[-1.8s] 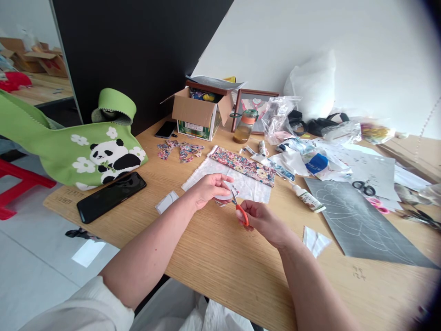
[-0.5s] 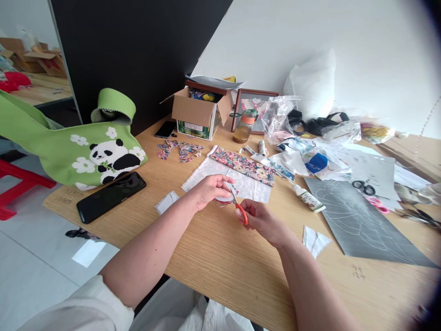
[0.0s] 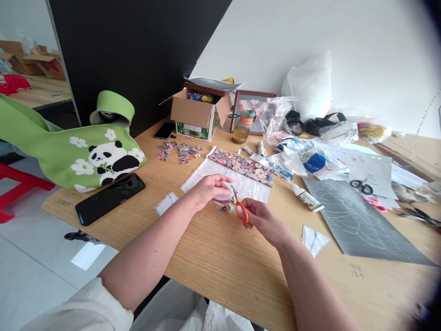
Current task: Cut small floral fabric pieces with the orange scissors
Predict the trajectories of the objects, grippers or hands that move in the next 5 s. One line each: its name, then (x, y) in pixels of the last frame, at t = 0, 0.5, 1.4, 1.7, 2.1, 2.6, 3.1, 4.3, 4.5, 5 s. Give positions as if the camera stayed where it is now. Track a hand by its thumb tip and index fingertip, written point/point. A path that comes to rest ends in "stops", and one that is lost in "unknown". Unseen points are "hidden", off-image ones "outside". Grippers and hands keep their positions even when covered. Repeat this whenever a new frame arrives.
orange-handled scissors: (240, 207) (240, 209) (240, 211) (240, 210) (240, 210) (240, 210) (240, 211) (241, 211) (243, 209) (241, 218)
small floral fabric piece: (224, 193) (224, 193) (223, 195) (223, 195) (223, 195) (223, 195) (223, 195) (223, 196) (224, 195) (208, 180)
left hand: (232, 194)/(233, 183) (233, 194)/(233, 182) (232, 197)/(234, 185) (231, 197)/(234, 186) (232, 198)/(234, 186) (231, 197)/(234, 185) (232, 196)/(234, 185) (232, 197)/(235, 185) (232, 196)/(234, 185) (217, 170)/(218, 168)
right hand: (234, 208)/(242, 216) (234, 212)/(240, 218) (234, 213)/(242, 219) (234, 212)/(243, 219) (233, 212)/(243, 219) (234, 212)/(244, 220) (233, 213)/(242, 220) (233, 212)/(243, 219) (235, 209)/(243, 216) (241, 223)/(243, 222)

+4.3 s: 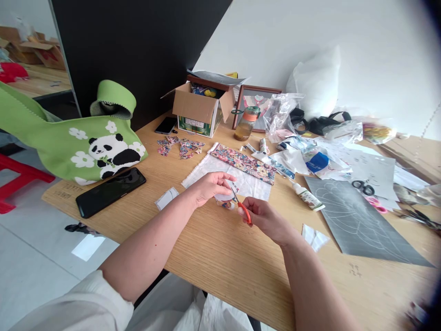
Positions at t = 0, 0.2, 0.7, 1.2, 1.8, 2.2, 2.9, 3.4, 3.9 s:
orange-handled scissors: (243, 208) (245, 206) (242, 215) (240, 241) (235, 243) stops
small floral fabric piece: (225, 192) (225, 192) (210, 176) (206, 175) (202, 173) (199, 172) (203, 173) stops
left hand: (233, 193)/(237, 182) (234, 192)/(236, 181) (219, 166)/(220, 164) (210, 162)/(214, 161) (203, 157)/(214, 158) (194, 148)/(215, 148) (200, 152)/(223, 155) stops
right hand: (235, 208)/(244, 216) (237, 206)/(245, 213) (242, 219)/(244, 219) (249, 250)/(244, 240) (243, 220)/(245, 225) (215, 188)/(219, 198) (205, 174)/(214, 183) (204, 174)/(214, 182) (212, 172)/(213, 175)

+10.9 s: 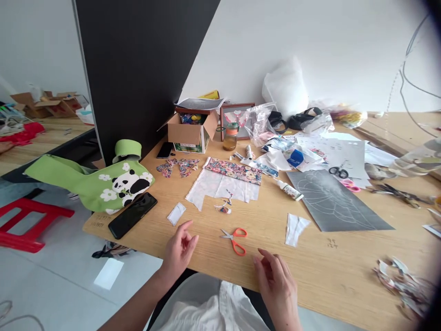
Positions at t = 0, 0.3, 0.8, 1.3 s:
left hand: (196, 235)/(194, 223) (195, 251)/(198, 240) (199, 251)/(200, 243) (201, 251)/(201, 245)
right hand: (256, 261)/(257, 252) (239, 250)/(237, 233) (241, 249)/(238, 239) (245, 248)/(242, 240)

